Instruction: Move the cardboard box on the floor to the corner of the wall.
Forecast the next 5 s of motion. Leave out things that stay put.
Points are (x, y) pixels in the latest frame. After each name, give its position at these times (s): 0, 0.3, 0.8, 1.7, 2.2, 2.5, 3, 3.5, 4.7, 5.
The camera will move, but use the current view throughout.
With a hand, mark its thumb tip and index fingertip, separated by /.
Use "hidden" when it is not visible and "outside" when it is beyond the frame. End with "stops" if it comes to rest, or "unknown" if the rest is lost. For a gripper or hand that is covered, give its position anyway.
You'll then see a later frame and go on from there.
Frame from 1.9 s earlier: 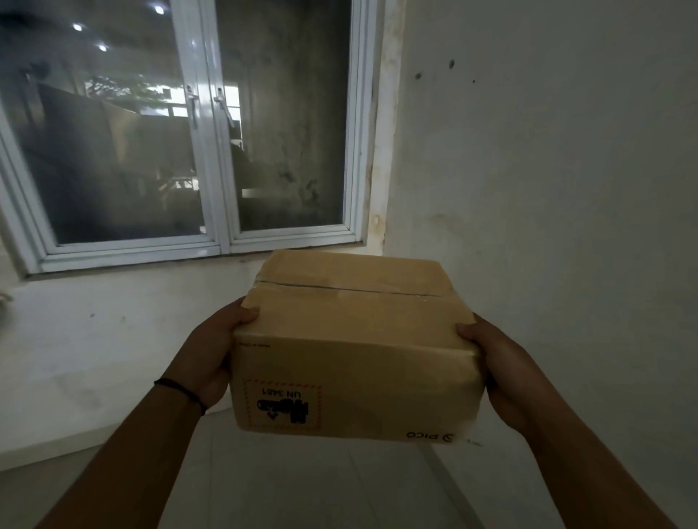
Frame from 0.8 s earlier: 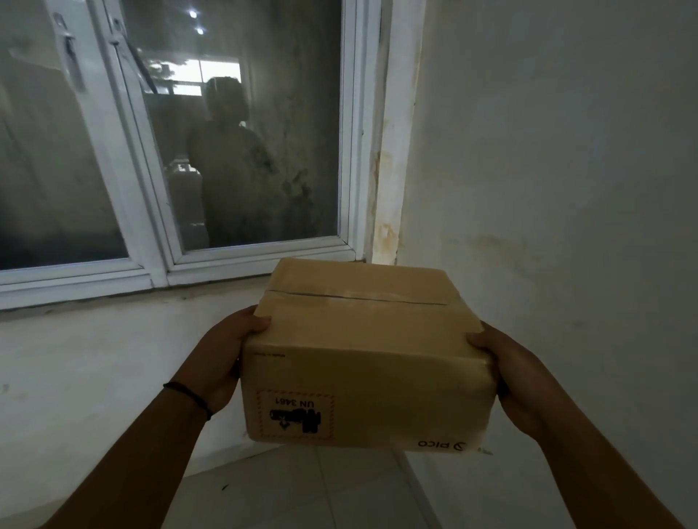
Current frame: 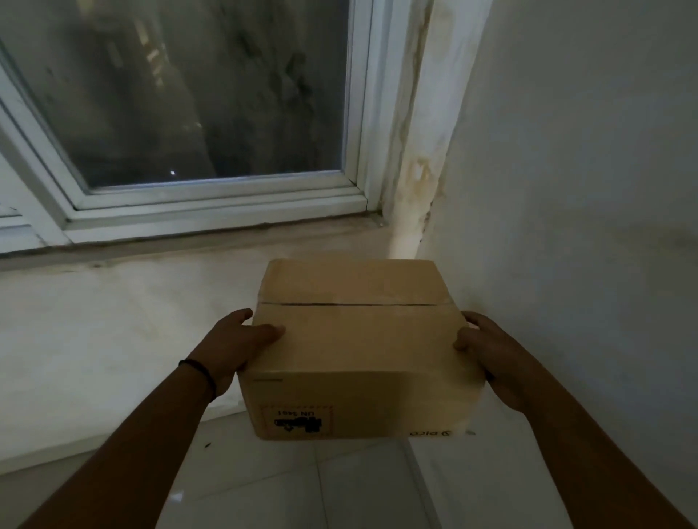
plain brown cardboard box: (360, 347) (356, 343) (358, 361) (356, 409) (352, 416) (350, 417) (354, 410) (355, 403) stops
left hand: (282, 325)/(269, 312) (294, 324)/(290, 322) (312, 357)/(306, 356) (318, 421)/(312, 413) (318, 432)/(312, 425) (317, 433)/(312, 425) (324, 426)/(316, 422) (327, 423)/(323, 417) (300, 323)/(295, 325) (219, 359)/(218, 362)
right hand: (455, 337)/(450, 311) (419, 336)/(424, 326) (412, 364)/(411, 357) (396, 414)/(390, 410) (385, 414)/(392, 407) (384, 417)/(388, 409) (389, 430)/(394, 434) (386, 444)/(387, 439) (388, 323)/(388, 328) (332, 307)/(339, 324)

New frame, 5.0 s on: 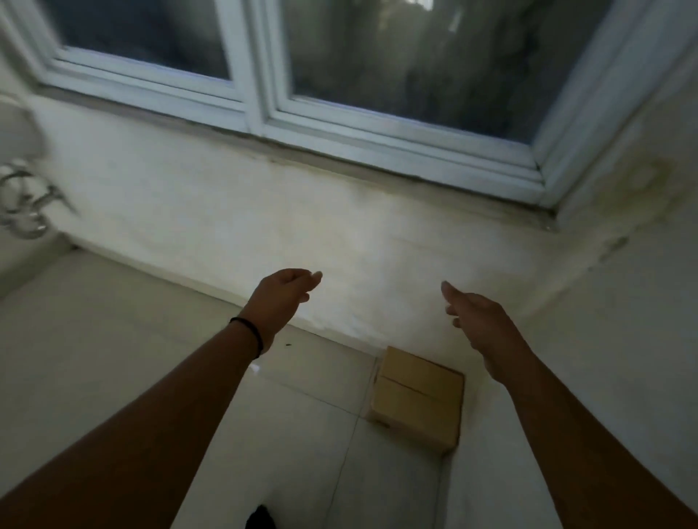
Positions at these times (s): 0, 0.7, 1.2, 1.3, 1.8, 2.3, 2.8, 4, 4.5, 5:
left hand: (321, 273)/(319, 275) outside unknown
right hand: (444, 281)/(442, 302) outside unknown

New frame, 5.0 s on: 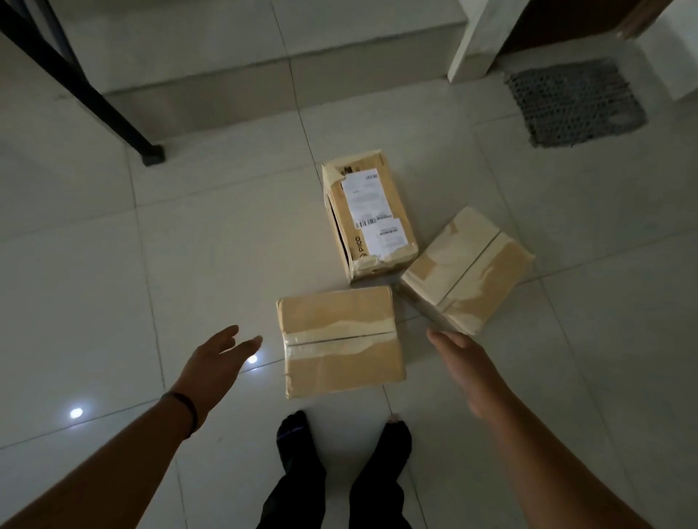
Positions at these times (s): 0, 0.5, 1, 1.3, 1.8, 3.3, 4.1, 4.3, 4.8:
left hand: (260, 338)/(241, 321) (300, 356)/(269, 340) (304, 343)/(273, 335) (315, 343)/(303, 341) (293, 338)/(271, 336) unknown
right hand: (427, 330)/(434, 330) (396, 350)/(412, 347) (386, 330)/(405, 325) (372, 329)/(383, 330) (373, 331)/(379, 333) unknown

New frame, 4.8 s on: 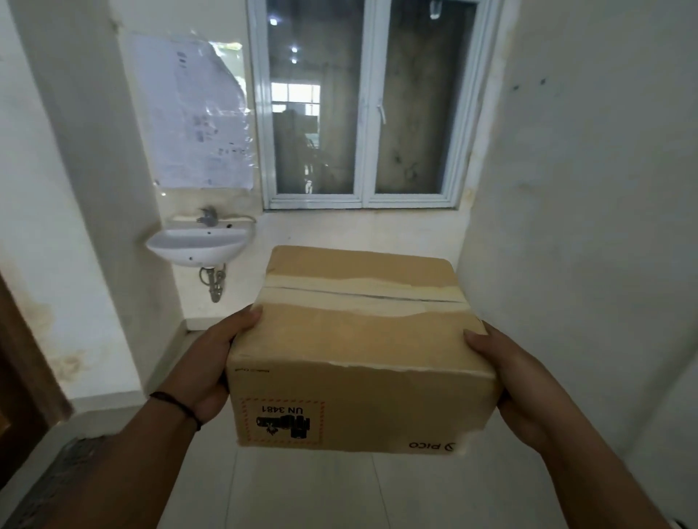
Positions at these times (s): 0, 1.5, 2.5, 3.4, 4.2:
cardboard box with pale tape stripe: (362, 350) (492, 226) (490, 197) (465, 209) (456, 236)
left hand: (261, 305)/(283, 303) (445, 205)/(454, 206) (459, 185)/(464, 186) (443, 200)/(444, 201) (440, 233)/(435, 235)
right hand: (465, 332)/(448, 315) (542, 215)/(533, 211) (522, 189)/(517, 188) (489, 205)/(488, 206) (471, 234)/(472, 235)

